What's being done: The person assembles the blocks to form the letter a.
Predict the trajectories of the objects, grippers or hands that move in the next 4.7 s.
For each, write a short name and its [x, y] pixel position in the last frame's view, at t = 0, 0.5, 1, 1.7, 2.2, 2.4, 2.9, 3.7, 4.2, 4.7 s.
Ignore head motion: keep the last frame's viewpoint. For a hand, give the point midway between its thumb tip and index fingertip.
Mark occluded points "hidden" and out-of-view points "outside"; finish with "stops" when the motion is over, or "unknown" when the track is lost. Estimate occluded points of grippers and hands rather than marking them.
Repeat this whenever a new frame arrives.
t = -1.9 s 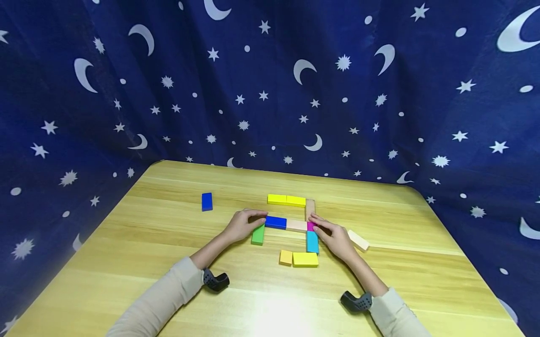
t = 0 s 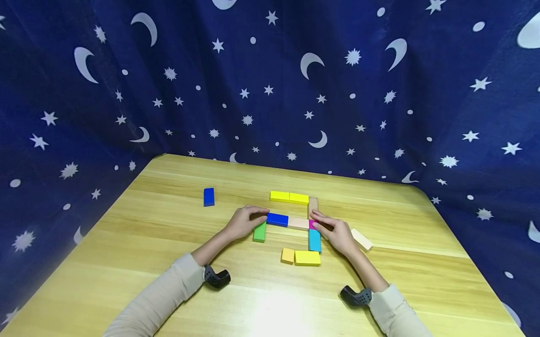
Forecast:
blue rectangular block: [208, 197] [208, 197] [209, 197] [209, 197] [212, 205] [213, 211] [219, 222] [262, 259] [264, 256] [266, 254]
left hand: [273, 216] [273, 215] [235, 186] [214, 192] [218, 200] [218, 209] [220, 223] [263, 261] [266, 259] [266, 255]

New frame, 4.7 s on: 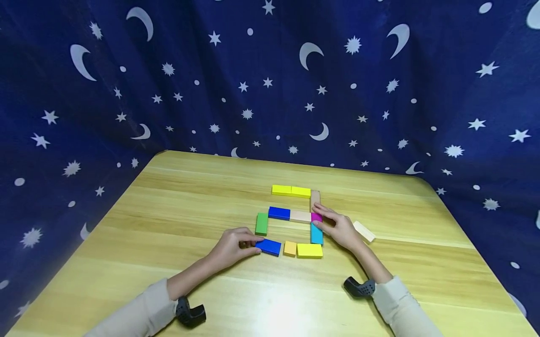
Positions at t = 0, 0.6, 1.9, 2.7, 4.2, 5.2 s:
left hand: [268, 248] [269, 246] [270, 245] [269, 244] [275, 211] [265, 219]

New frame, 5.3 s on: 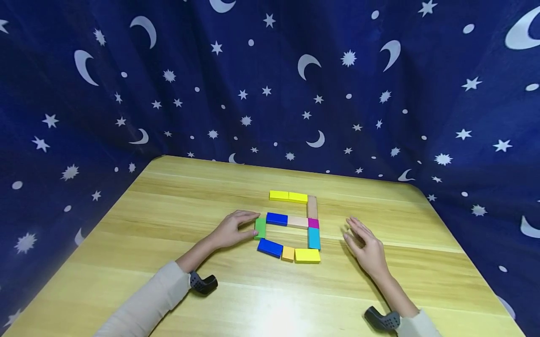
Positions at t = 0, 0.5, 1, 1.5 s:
pale natural wood block: hidden [355, 240] [337, 255] [333, 256]
right hand: [353, 230] [366, 246] [346, 262] [342, 262]

